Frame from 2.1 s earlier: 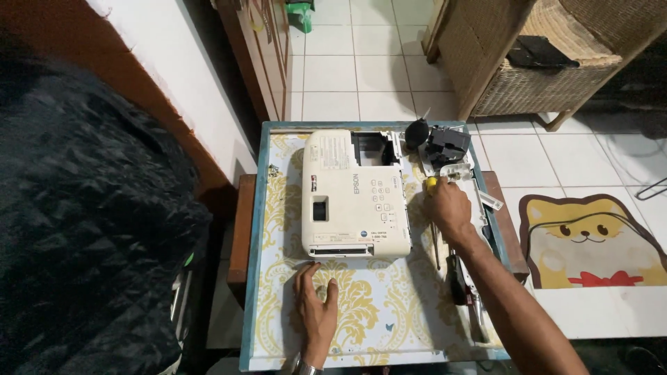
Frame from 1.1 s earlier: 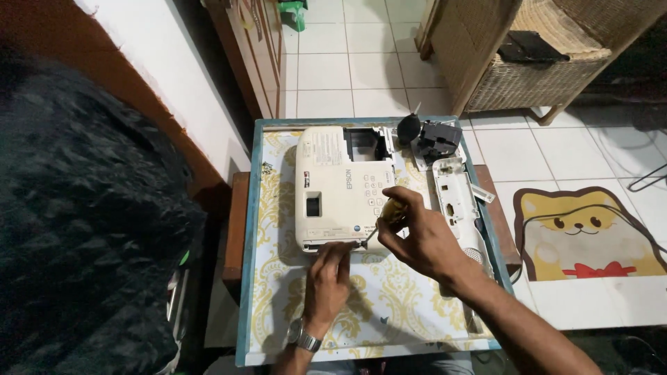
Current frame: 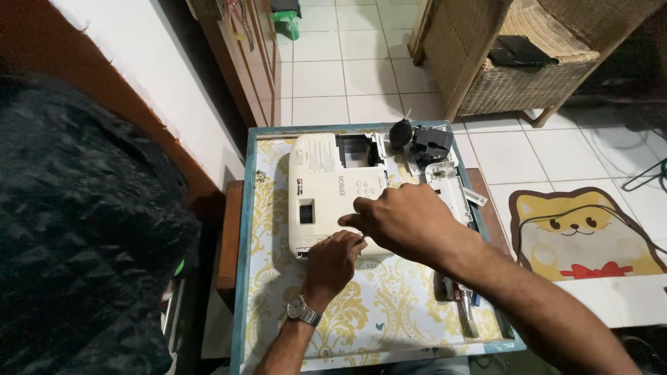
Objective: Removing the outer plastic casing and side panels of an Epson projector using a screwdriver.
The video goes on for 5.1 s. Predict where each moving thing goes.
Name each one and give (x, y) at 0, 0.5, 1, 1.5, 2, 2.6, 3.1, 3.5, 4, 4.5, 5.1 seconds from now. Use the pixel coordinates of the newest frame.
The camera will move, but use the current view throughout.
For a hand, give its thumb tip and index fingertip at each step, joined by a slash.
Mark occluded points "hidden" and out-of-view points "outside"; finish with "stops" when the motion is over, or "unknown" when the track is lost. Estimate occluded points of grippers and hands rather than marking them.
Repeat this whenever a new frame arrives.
yellow-handled screwdriver: (363, 221) (361, 219) (346, 231) (364, 230) (361, 232) (366, 220) (373, 230) (376, 238) (366, 236) (381, 222) (389, 215)
left hand: (364, 244)/(360, 242) (357, 240)/(360, 249) (380, 234)/(363, 245) (355, 249)/(359, 246) (362, 247)/(357, 243) (351, 247)/(357, 241) (359, 247)/(357, 238) (362, 250)/(356, 241) (356, 247)/(356, 237) (349, 259)/(345, 239) (320, 237)/(315, 231)
right hand: (363, 224)/(373, 217) (339, 240)/(348, 206) (364, 208)/(357, 201) (352, 240)/(360, 236) (356, 244)/(356, 238) (363, 242)/(366, 230) (356, 245)/(360, 236) (355, 245)/(359, 244) (349, 247)/(352, 239) (365, 244)/(373, 205) (366, 235)/(373, 209)

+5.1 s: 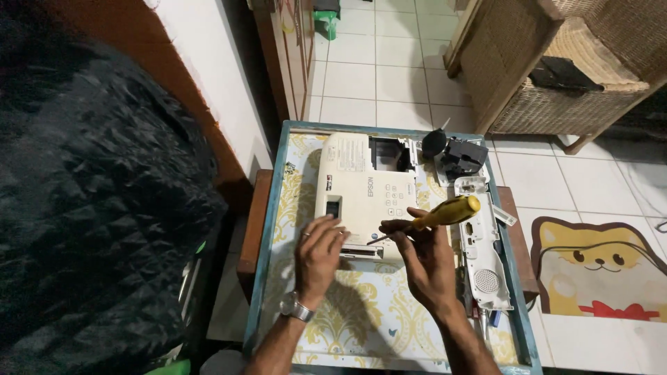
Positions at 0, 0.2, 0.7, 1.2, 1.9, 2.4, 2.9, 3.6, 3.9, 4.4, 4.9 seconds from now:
yellow-handled screwdriver: (425, 221) (412, 220) (381, 222) (343, 228) (336, 216) (325, 215) (323, 227) (318, 234) (317, 228) (308, 225) (323, 219)
left hand: (347, 234)/(343, 228) (300, 193)/(298, 189) (286, 176)/(291, 173) (303, 204)/(307, 193) (338, 214)/(353, 194) (336, 207)/(335, 187) (320, 234)/(334, 207) (333, 232)/(325, 211) (326, 232)/(325, 214) (331, 227)/(322, 183) (357, 217)/(322, 214)
right hand: (399, 237)/(409, 213) (389, 236)/(397, 214) (362, 238)/(366, 219) (330, 244)/(331, 234) (336, 246)/(332, 238) (325, 245)/(325, 240) (319, 238)/(320, 237) (322, 236)/(309, 241) (326, 226)/(313, 241) (318, 231)/(307, 240) (324, 240)/(322, 236)

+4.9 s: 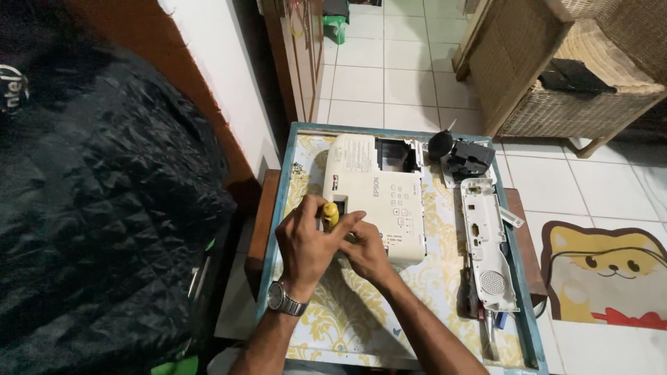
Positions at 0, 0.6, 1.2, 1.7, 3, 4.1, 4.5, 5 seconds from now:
yellow-handled screwdriver: (329, 218) (338, 218) (324, 229) (349, 224) (456, 171) (444, 216) stops
left hand: (363, 216)/(328, 213) (353, 235)/(329, 230) (342, 235)/(326, 231) (343, 239)/(332, 234) (301, 188)/(296, 185) (330, 250)/(316, 232) (362, 251)/(341, 249) (356, 249)/(347, 252)
right hand: (330, 239)/(329, 235) (328, 241)/(332, 242) (325, 250)/(328, 253) (332, 240)/(334, 245) (446, 197)/(442, 186) (435, 240)/(441, 234) (432, 256)/(437, 245) (429, 260)/(431, 247)

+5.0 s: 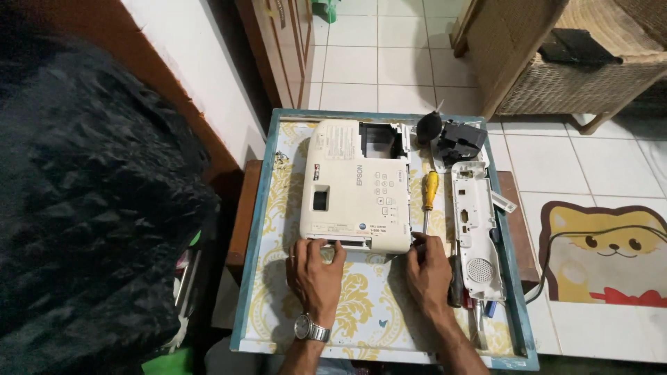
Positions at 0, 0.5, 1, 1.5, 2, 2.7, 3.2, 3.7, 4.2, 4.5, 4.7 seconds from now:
white Epson projector top cover: (357, 185) (357, 185) (357, 185) (357, 185) (357, 185) (357, 185) (357, 187) (359, 186) (355, 196) (353, 201) (345, 205)
projector chassis with circuit board: (360, 189) (360, 189) (360, 189) (360, 189) (360, 189) (360, 189) (358, 190) (360, 189) (355, 200) (354, 205) (347, 209)
black rectangular air filter: (337, 242) (336, 242) (337, 240) (389, 251) (442, 216) (478, 211) stops
left hand: (335, 242)/(326, 246) (332, 242)/(324, 243) (327, 241)/(317, 240) (379, 255)/(372, 245) (335, 258)/(332, 249) (296, 255)/(297, 249) (321, 205)/(302, 199) (352, 272)/(324, 257) (361, 264)/(321, 250) (335, 249)/(303, 250) (315, 243)/(287, 240)
right hand: (414, 249)/(417, 236) (414, 249)/(416, 235) (419, 248)/(422, 232) (412, 258)/(404, 268) (458, 235)/(449, 239) (498, 214)/(501, 221) (396, 191)/(411, 187) (380, 129)/(393, 118) (384, 138)/(400, 135) (399, 155)/(412, 150) (408, 172)/(423, 163)

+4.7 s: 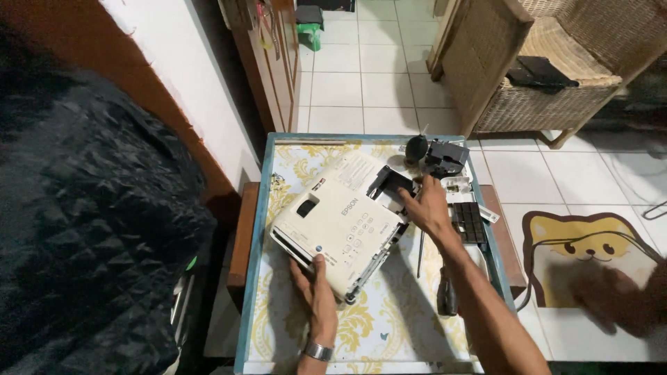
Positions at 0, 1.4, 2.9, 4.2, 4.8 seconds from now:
white Epson projector top cover: (343, 221) (354, 220) (364, 194) (366, 182) (359, 179)
projector chassis with circuit board: (345, 225) (356, 231) (353, 250) stops
left hand: (317, 258)/(288, 258) (300, 219)/(295, 205) (309, 204)/(282, 178) (274, 235)/(271, 203) (302, 251)/(280, 254)
right hand: (400, 188)/(413, 179) (409, 260)/(430, 245) (452, 205)/(445, 194) (470, 154)/(435, 176) (447, 146)/(431, 169)

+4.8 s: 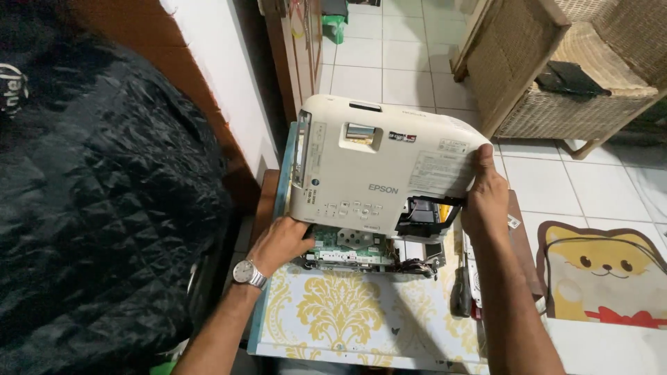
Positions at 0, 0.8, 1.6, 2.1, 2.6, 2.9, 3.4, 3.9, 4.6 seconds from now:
white Epson projector top cover: (382, 172) (376, 186) (376, 188) (375, 190) (375, 190) (377, 189) (377, 190) (380, 188) (390, 162)
left hand: (318, 240)/(296, 242) (321, 231)/(304, 242) (321, 249)/(319, 219) (321, 250)/(315, 216) (319, 251)/(315, 216) (322, 249)/(312, 212) (317, 248)/(311, 217) (299, 239)/(298, 245) (311, 227)/(288, 206)
right hand: (478, 144)/(456, 168) (455, 146)/(440, 179) (447, 147)/(432, 190) (445, 149)/(432, 191) (444, 148)/(432, 190) (446, 150)/(435, 191) (445, 151)/(435, 192) (461, 161)/(454, 198) (477, 129)/(458, 172)

